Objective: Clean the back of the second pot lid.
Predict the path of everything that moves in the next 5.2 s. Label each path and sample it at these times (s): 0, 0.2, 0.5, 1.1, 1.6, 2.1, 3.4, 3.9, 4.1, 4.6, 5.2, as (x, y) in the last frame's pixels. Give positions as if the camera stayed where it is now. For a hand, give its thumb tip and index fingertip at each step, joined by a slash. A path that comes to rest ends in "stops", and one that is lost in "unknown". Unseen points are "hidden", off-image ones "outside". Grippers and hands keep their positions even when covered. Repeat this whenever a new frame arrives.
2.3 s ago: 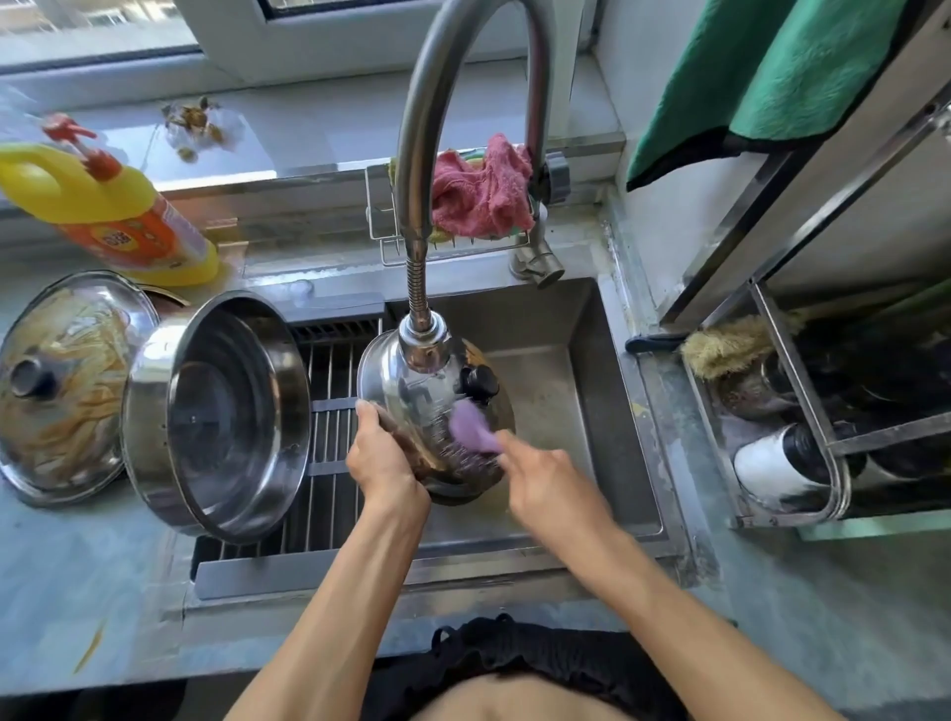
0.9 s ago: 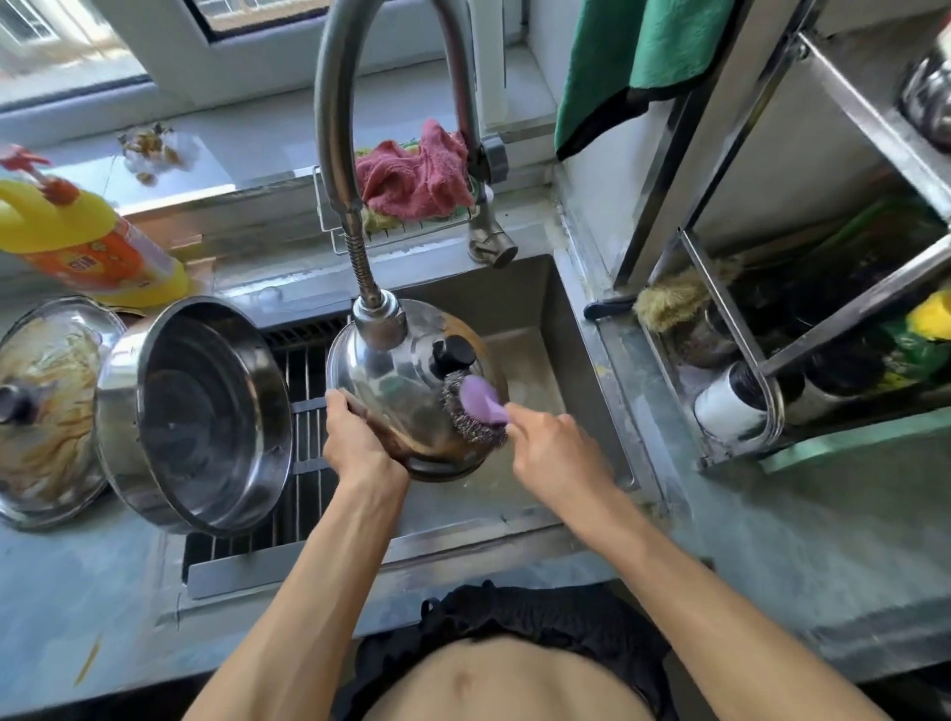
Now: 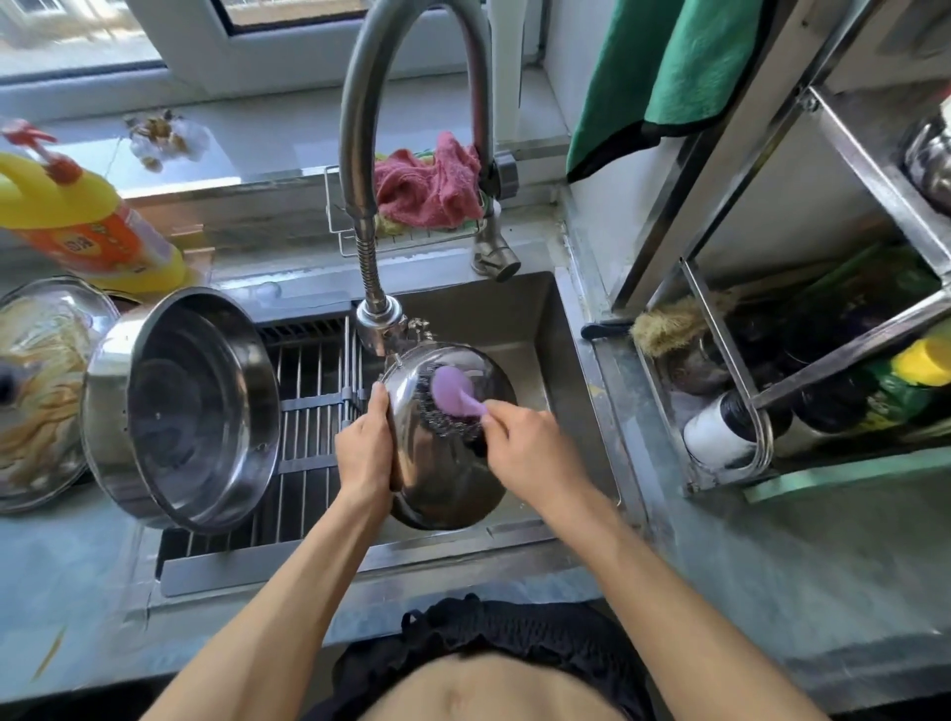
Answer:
steel pot lid with black knob: (443, 439) (439, 436) (418, 428) (384, 400) (371, 397) (367, 379) (430, 421) (408, 433) (396, 431) (406, 441) (409, 456)
purple-handled steel wool brush: (461, 398) (483, 362) (480, 355) (449, 363) (451, 389) (447, 396) (455, 413) (446, 373) (417, 365) (419, 388) (425, 378)
left hand: (382, 383)/(406, 423) (368, 378)/(388, 413) (338, 375)/(363, 392) (291, 369)/(323, 382) (290, 385)/(317, 389) (293, 376)/(316, 393) (385, 373)/(423, 380) (368, 392)/(396, 412) (355, 381)/(381, 409) (390, 405)/(387, 435) (366, 460)/(385, 448)
right hand: (487, 413)/(475, 416) (507, 375)/(501, 378) (503, 370)/(498, 375) (481, 378)/(476, 386) (479, 405)/(471, 410) (471, 411)/(462, 409) (482, 428)/(475, 422) (475, 381)/(474, 381) (455, 366)/(450, 366) (454, 387)/(454, 392) (453, 375)/(451, 377)

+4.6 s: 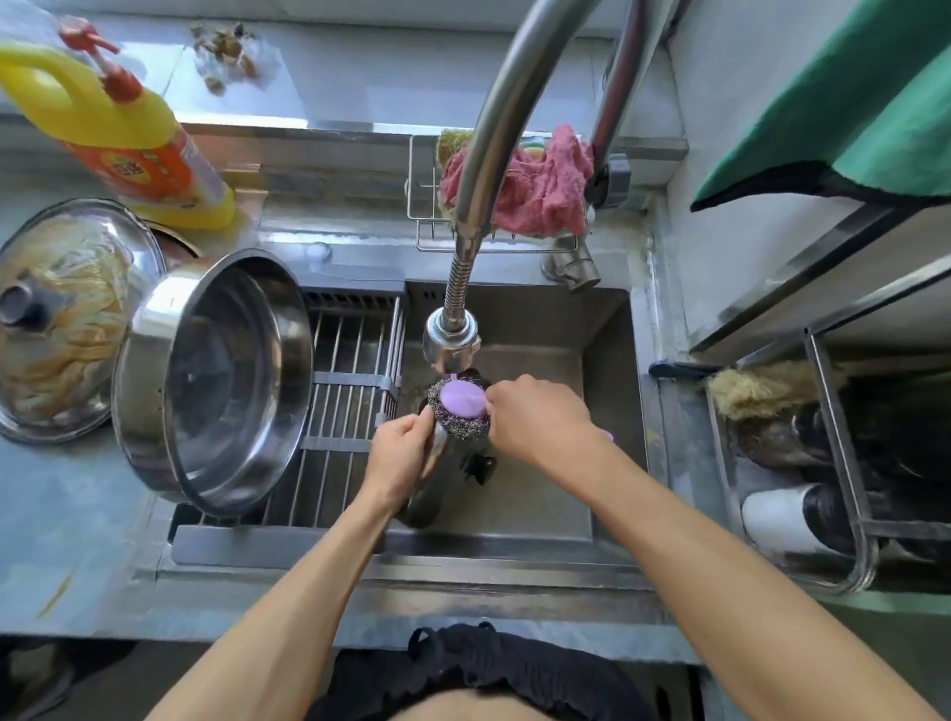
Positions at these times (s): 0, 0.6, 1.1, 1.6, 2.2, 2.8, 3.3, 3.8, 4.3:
steel pot lid with black knob: (443, 453) (442, 468) (469, 444) (454, 454) (458, 458) (469, 453) (442, 428) (451, 405) (456, 411)
purple-handled steel wool brush: (468, 403) (475, 390) (502, 396) (510, 378) (486, 394) (506, 382) (545, 389) (566, 435) (536, 441)
left hand: (431, 410)/(425, 445) (396, 463)/(419, 455) (449, 386)/(446, 427) (409, 394)/(402, 452) (429, 395)/(420, 457) (431, 386)/(429, 440) (359, 378)/(374, 390) (372, 409)/(363, 428) (375, 394)/(413, 412)
right hand: (507, 411)/(504, 413) (507, 394)/(502, 394) (541, 408)/(534, 409) (540, 391)/(536, 390) (531, 407)/(527, 407) (537, 385)/(532, 398) (575, 402)/(568, 410) (582, 451)/(565, 467) (559, 466)/(548, 454)

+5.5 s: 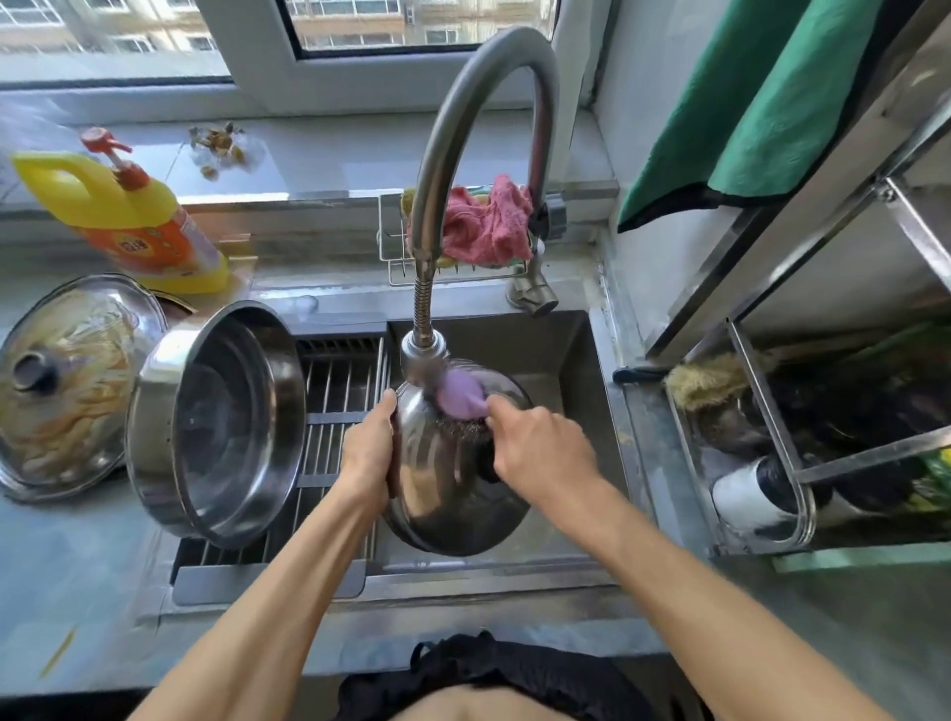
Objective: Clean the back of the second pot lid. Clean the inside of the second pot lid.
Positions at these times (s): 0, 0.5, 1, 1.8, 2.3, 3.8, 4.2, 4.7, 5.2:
steel pot lid with black knob: (456, 461) (431, 446) (432, 424) (449, 443) (454, 438) (480, 470) (528, 473) (497, 470) (469, 469)
purple-handled steel wool brush: (467, 398) (503, 394) (452, 429) (460, 439) (540, 380) (578, 414) (629, 423) (617, 426) (479, 430)
left hand: (397, 389)/(418, 412) (348, 402)/(381, 411) (368, 387)/(401, 412) (387, 390)/(425, 423) (398, 377)/(391, 445) (496, 430)/(491, 449) (513, 496)/(473, 498) (426, 466)/(438, 458) (403, 445)/(420, 413)
right hand: (500, 415)/(497, 406) (525, 406)/(523, 415) (481, 445)/(477, 439) (488, 459)/(481, 447) (559, 390)/(562, 388) (572, 446)/(576, 455) (583, 445)/(596, 465) (589, 450)/(602, 447) (513, 453)/(504, 438)

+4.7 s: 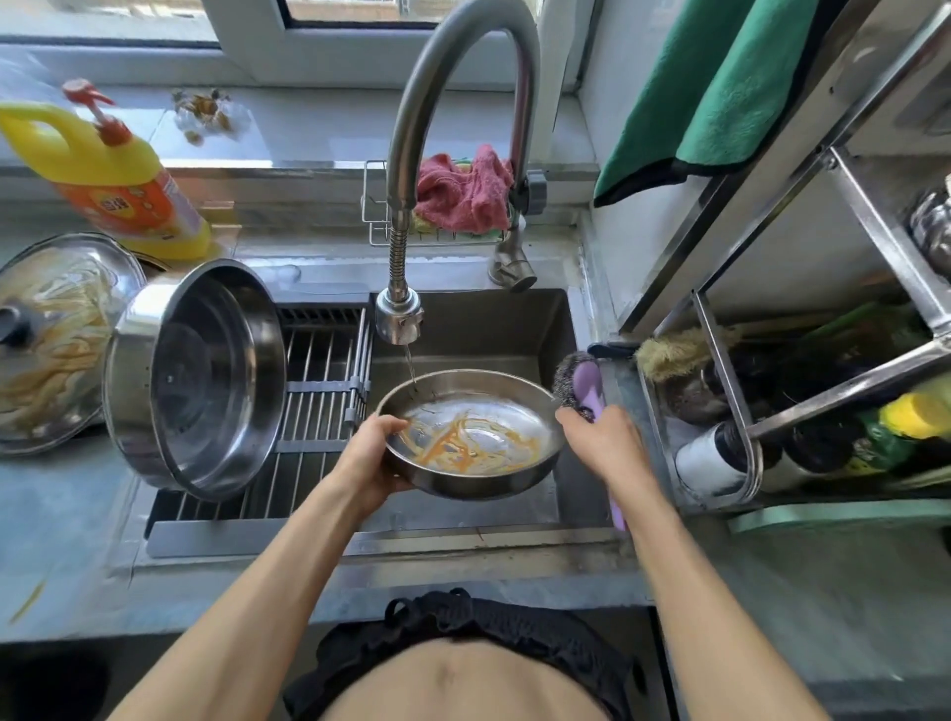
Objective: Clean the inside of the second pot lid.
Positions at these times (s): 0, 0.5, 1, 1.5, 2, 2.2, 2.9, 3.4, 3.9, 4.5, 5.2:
steel pot lid with black knob: (473, 434) (445, 431) (439, 418) (441, 415) (442, 418) (444, 418) (426, 404) (421, 380) (425, 374) (415, 366) (418, 377)
purple-handled steel wool brush: (588, 392) (456, 396) (437, 383) (422, 392) (383, 425) (388, 430) (390, 431) (403, 435) (420, 439) (452, 409) (471, 363)
left hand: (404, 429)/(417, 423) (382, 406)/(399, 376) (373, 398)/(388, 357) (371, 400)/(386, 354) (361, 408)/(375, 368) (366, 409)/(380, 367) (357, 397)/(371, 345) (360, 385)/(358, 320) (368, 380)/(372, 311) (362, 368)/(351, 314) (367, 358)/(358, 321)
right hand: (560, 413)/(574, 414) (489, 417)/(481, 405) (474, 407)/(435, 386) (468, 418)/(426, 391) (453, 433)/(400, 406) (458, 438)/(403, 414) (457, 449)/(404, 418) (468, 455)/(414, 431) (471, 433)/(429, 433) (483, 405)/(464, 409) (499, 386)/(484, 370)

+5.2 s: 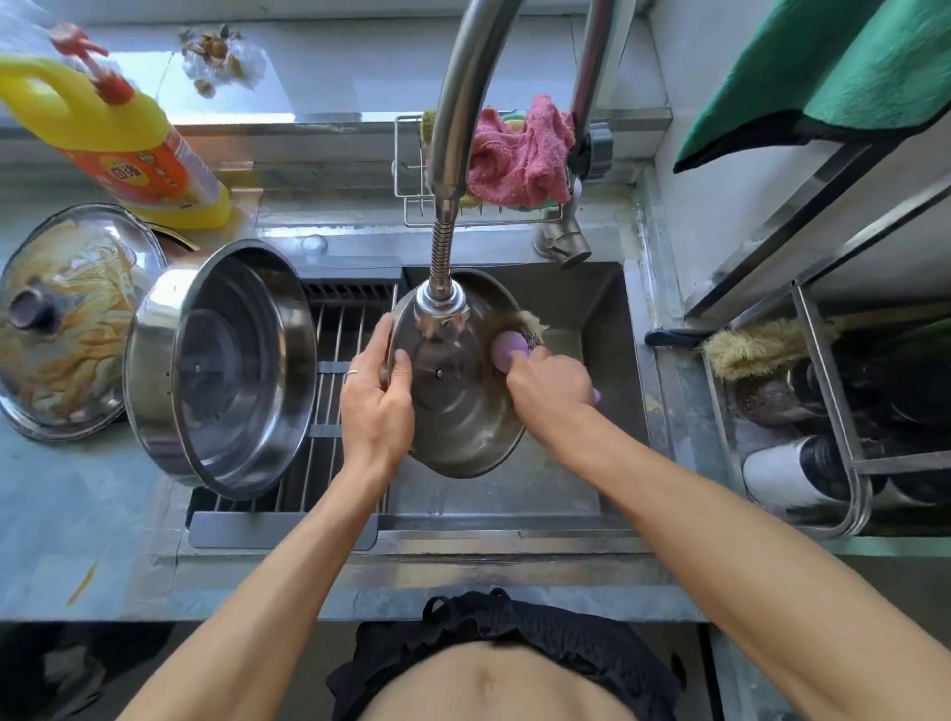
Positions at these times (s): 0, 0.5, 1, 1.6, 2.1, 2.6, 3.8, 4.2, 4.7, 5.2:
steel pot lid with black knob: (456, 373) (453, 366) (479, 376) (494, 411) (440, 371) (485, 362) (490, 427) (507, 404) (510, 368) (498, 443)
purple-handled steel wool brush: (513, 352) (441, 426) (420, 379) (466, 352) (494, 392) (420, 339) (581, 382) (614, 348) (580, 372) (566, 414)
left hand: (400, 352)/(389, 310) (368, 343)/(364, 322) (388, 360)/(411, 346) (403, 373)/(412, 354) (367, 346)/(357, 314) (379, 347)/(407, 347) (427, 425)/(438, 400) (442, 432)/(446, 400) (431, 386)/(435, 355) (422, 404)/(427, 428)
right hand: (544, 380)/(526, 359) (492, 435)/(469, 446) (470, 406)/(433, 387) (512, 363)/(478, 343) (523, 393)/(519, 391) (461, 362)/(436, 357) (599, 416)/(603, 412) (591, 407)/(603, 411) (592, 420)/(605, 421) (584, 445)/(581, 452)

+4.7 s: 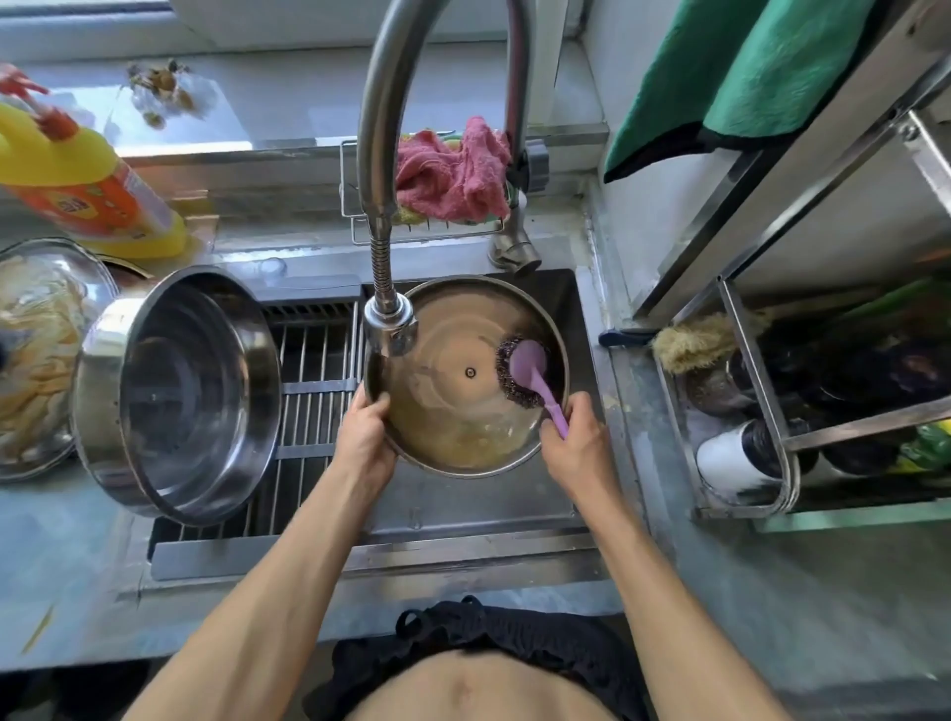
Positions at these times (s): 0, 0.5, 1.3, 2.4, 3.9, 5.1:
steel pot lid with black knob: (468, 376) (461, 451) (450, 433) (445, 428) (418, 426) (411, 412)
purple-handled steel wool brush: (535, 376) (525, 418) (507, 441) (404, 422) (391, 456) (426, 475)
left hand: (393, 399)/(395, 369) (383, 417)/(390, 440) (387, 441)/(397, 381) (374, 424)/(376, 371) (350, 430)/(346, 360) (336, 380)/(337, 347)
right hand: (549, 422)/(562, 421) (545, 447)/(543, 453) (536, 453)/(542, 450) (460, 447)/(425, 408) (454, 480)/(410, 444) (474, 470)/(472, 481)

